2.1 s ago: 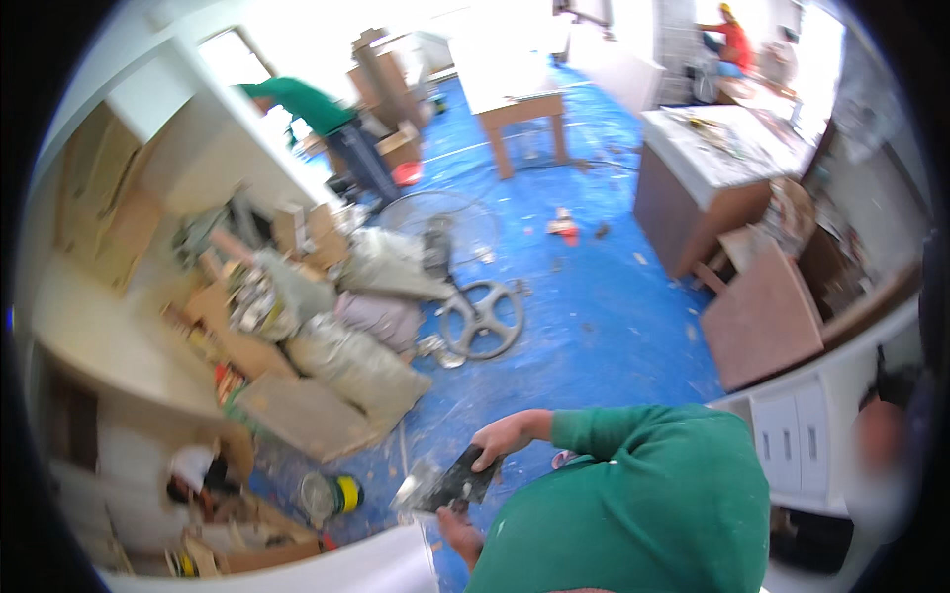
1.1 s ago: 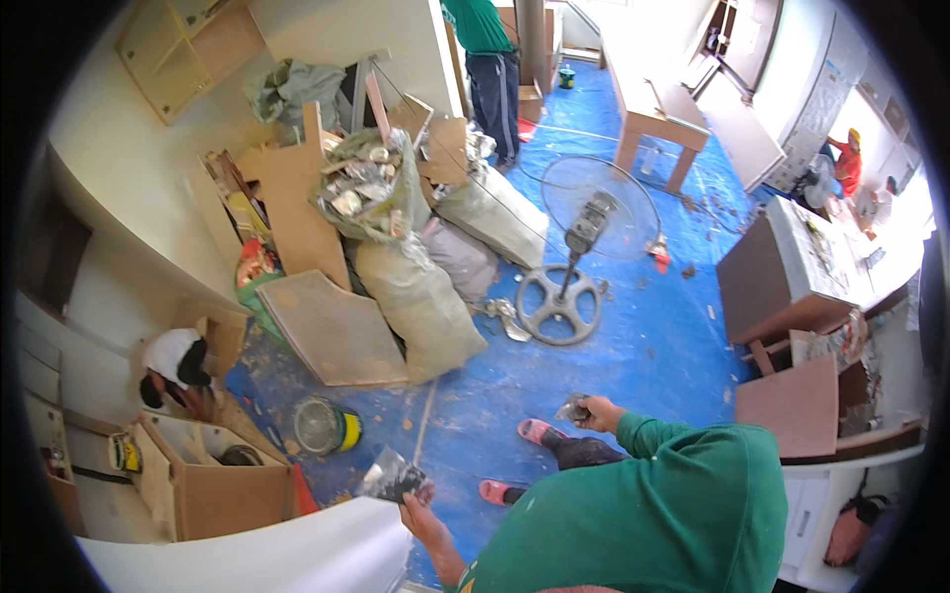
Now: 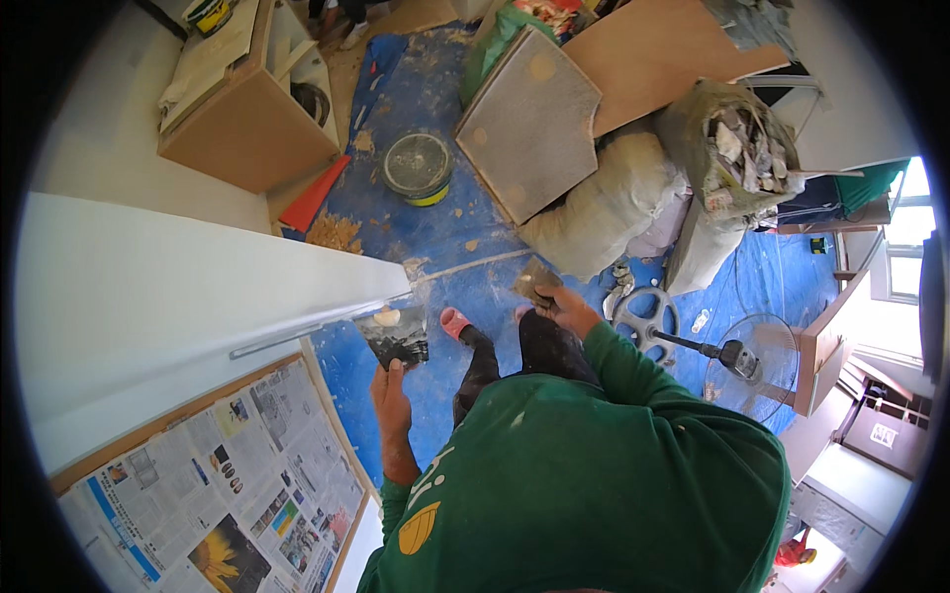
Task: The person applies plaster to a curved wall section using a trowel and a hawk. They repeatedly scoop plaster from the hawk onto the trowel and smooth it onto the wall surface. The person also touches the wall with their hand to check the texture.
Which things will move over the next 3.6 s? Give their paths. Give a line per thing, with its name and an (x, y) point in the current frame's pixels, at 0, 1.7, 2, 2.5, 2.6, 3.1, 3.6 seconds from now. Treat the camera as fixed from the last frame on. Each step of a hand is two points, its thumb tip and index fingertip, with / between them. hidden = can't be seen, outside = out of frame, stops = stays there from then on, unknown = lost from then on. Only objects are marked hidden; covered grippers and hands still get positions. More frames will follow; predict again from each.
dark steel putty blade with plaster blob: (395, 335) (448, 291) (442, 310) (413, 420) (410, 445) (457, 484) (420, 503)
dark steel putty blade: (536, 282) (417, 153) (413, 189) (444, 227) (444, 264) (504, 361) (592, 320)
yellow and green plaster bucket with grey lid: (419, 168) (417, 163) (422, 167) (455, 231) (462, 269) (515, 354) (518, 362)
left hand: (394, 360)/(404, 351) (444, 292)/(454, 302) (440, 320)/(447, 322) (414, 437)/(421, 428) (412, 461)/(418, 452) (442, 499)/(447, 490) (412, 520)/(412, 503)
right hand: (539, 286)/(535, 282) (422, 150)/(422, 142) (416, 192)/(419, 187) (447, 232)/(448, 226) (451, 270)/(451, 261) (505, 365)/(503, 359) (595, 329)/(592, 317)

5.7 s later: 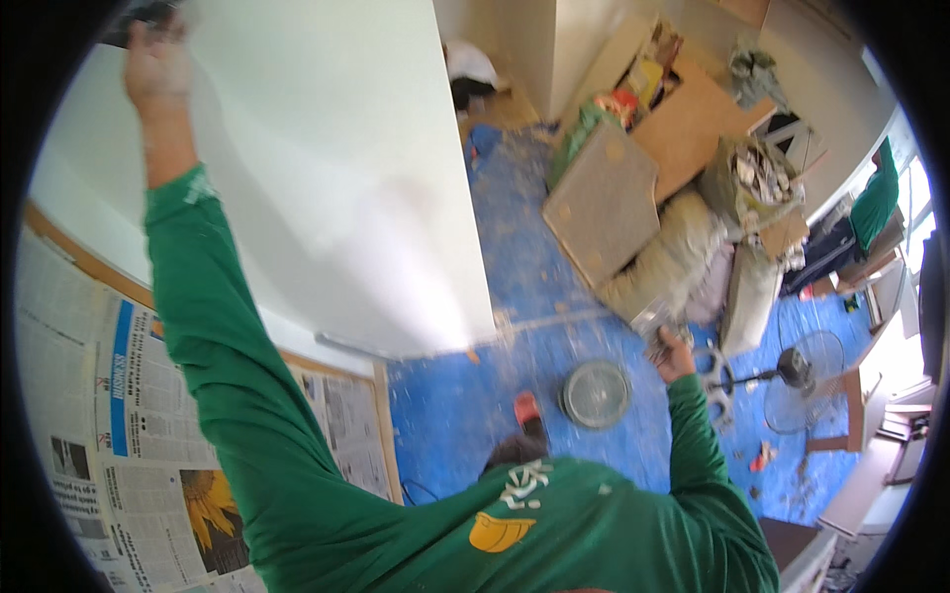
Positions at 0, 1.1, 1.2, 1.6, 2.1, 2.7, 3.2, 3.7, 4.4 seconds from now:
dark steel putty blade with plaster blob: (141, 21) (152, 23) (151, 20) (159, 9) (161, 9) (167, 5) (152, 12) (116, 64) (85, 143)
dark steel putty blade: (653, 326) (612, 344) (615, 335) (603, 330) (588, 324) (611, 322) (628, 260) (671, 186) (594, 96)
right hand: (664, 330)/(658, 326) (623, 346)/(610, 338) (618, 334)/(607, 326) (596, 336)/(583, 333) (596, 327)/(581, 322) (622, 327)/(613, 322) (641, 268)/(628, 260) (681, 191)/(675, 183) (608, 98)/(599, 99)

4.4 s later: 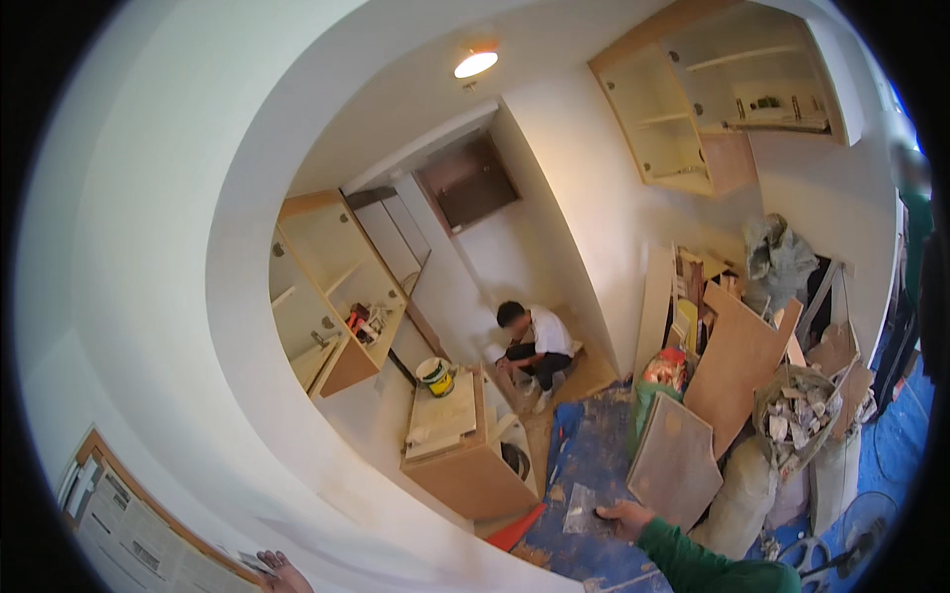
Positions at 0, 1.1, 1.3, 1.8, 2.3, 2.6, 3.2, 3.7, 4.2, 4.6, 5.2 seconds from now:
dark steel putty blade with plaster blob: (255, 563) (600, 467) (638, 451) (627, 458) (617, 463) (607, 461) (538, 490) (470, 458) (479, 492) (501, 494) (465, 487)
dark steel putty blade: (588, 511) (622, 499) (657, 484) (651, 489) (642, 493) (637, 494) (586, 513) (576, 486) (578, 446) (513, 449) (524, 477)
left hand: (258, 570)/(255, 551) (551, 476)/(566, 461) (531, 325)/(503, 273) (357, 156)/(368, 77) (347, 160)/(361, 84) (359, 274)/(338, 206) (524, 504)/(547, 492) (476, 480)/(483, 457) (480, 505)/(484, 496) (482, 495)/(494, 475) (466, 497)/(454, 474)
right hand: (599, 509)/(593, 510) (634, 497)/(620, 497) (665, 480)/(653, 481) (659, 485)/(646, 482) (652, 489)/(638, 488) (646, 489)/(632, 487) (594, 506)/(580, 510) (593, 475)/(575, 473) (596, 451)/(577, 429) (568, 471)/(528, 459) (540, 461)/(518, 460)

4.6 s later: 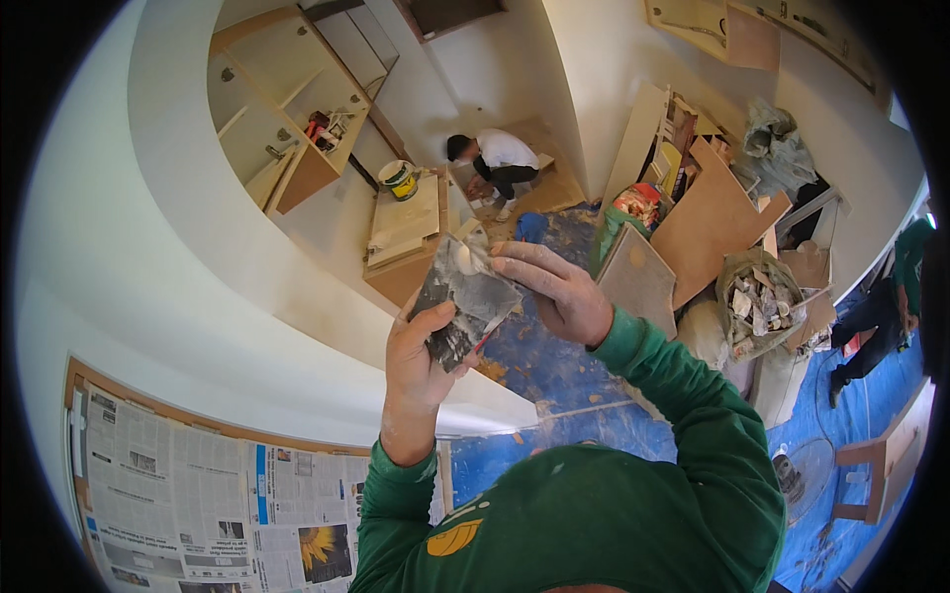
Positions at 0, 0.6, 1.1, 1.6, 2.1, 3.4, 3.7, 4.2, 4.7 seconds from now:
dark steel putty blade with plaster blob: (463, 301) (424, 293) (356, 387) (317, 488) (344, 460) (305, 494) (299, 494) (266, 353) (284, 249)
dark steel putty blade: (478, 249) (490, 281) outside outside outside hidden hidden (299, 145) (421, 166)
left hand: (442, 302)/(456, 279) (425, 305)/(412, 278) (359, 394)/(360, 384) (355, 507)/(332, 499) (381, 481)/(358, 473) (335, 507)/(323, 500) (318, 504)/(316, 495) (251, 385)/(263, 356) (276, 275)/(288, 253)
right hand: (537, 282)/(495, 262) (510, 264)/(484, 260) outside outside outside unknown

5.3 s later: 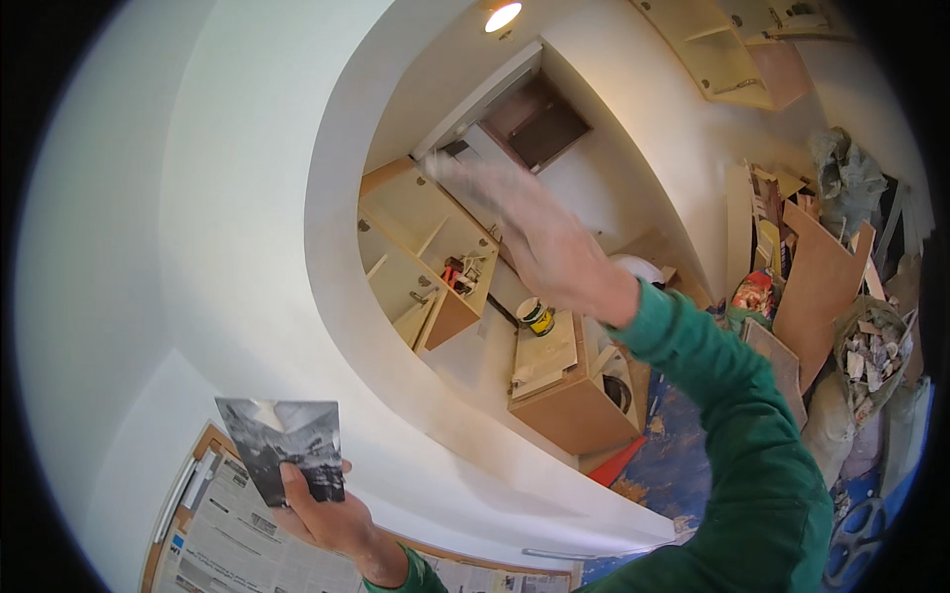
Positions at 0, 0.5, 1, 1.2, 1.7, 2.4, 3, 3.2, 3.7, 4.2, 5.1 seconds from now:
dark steel putty blade with plaster blob: (285, 446) (286, 533) (283, 547) (286, 549) (285, 550) (304, 530) (409, 358) (397, 343) (299, 405) (290, 508) (288, 511)
dark steel putty blade: (453, 181) (389, 76) (372, 133) (390, 81) (390, 107) (371, 164) (519, 299) (489, 321) (459, 111) (407, 81) (376, 106)
left hand: (281, 467)/(271, 444) (290, 542)/(284, 529) (288, 559)/(281, 547) (290, 561)/(293, 554) (293, 565)/(292, 557) (311, 545)/(302, 530) (388, 370)/(403, 345) (385, 354)/(391, 336) (277, 422)/(269, 403) (283, 512)/(272, 494) (282, 520)/(283, 512)
right hand: (508, 224)/(461, 178) (410, 129)/(399, 61) (398, 182)/(389, 111) (401, 130)/(410, 57) (403, 155)/(404, 84) (404, 219)/(374, 157) (565, 329)/(512, 313) (541, 352)/(485, 342) (474, 153)/(458, 100) (430, 113)/(432, 45) (392, 152)/(388, 94)

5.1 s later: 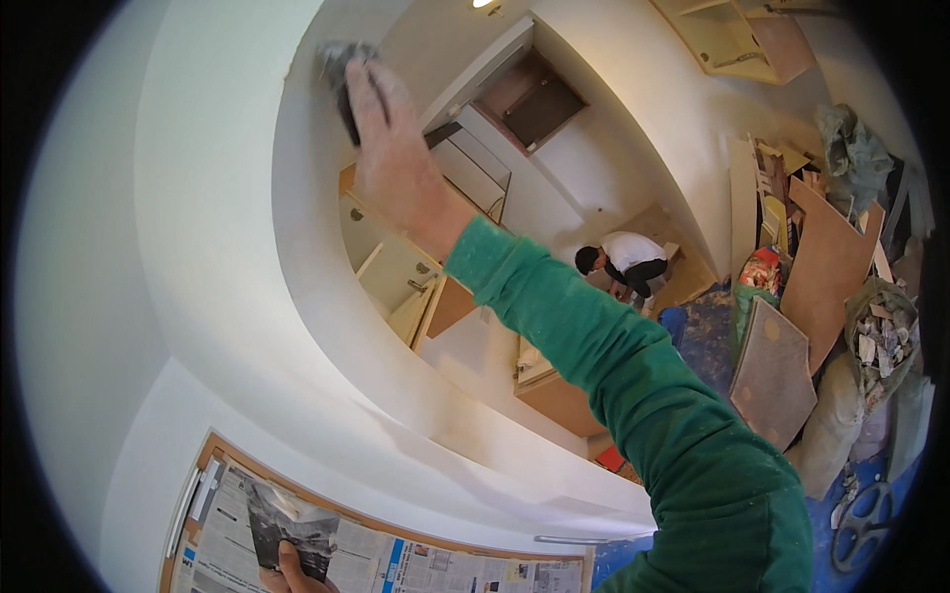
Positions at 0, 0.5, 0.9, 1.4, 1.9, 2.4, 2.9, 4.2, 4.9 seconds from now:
dark steel putty blade with plaster blob: (289, 531) (295, 531) (296, 529) (313, 510) (413, 398) (587, 393) (534, 370) (337, 519) (324, 567)
dark steel putty blade: (347, 85) (393, 42) (337, 146) (349, 65) (416, 347) (625, 344) (563, 335) (415, 50) (347, 139)
left hand: (284, 541)/(285, 531) (288, 541)/(290, 532) (292, 542)/(290, 530) (300, 526)/(290, 513) (391, 413)/(406, 388) (552, 413)/(571, 375) (513, 374)/(532, 345) (320, 531)/(313, 515) (310, 577)/(311, 575)
right hand: (369, 135)/(359, 69) (427, 84)/(412, 13) (378, 189)/(354, 126) (379, 121)/(361, 43) (488, 367)/(409, 349) (640, 326)/(611, 329) (629, 360)/(577, 347) (429, 90)/(416, 33) (374, 187)/(356, 130)

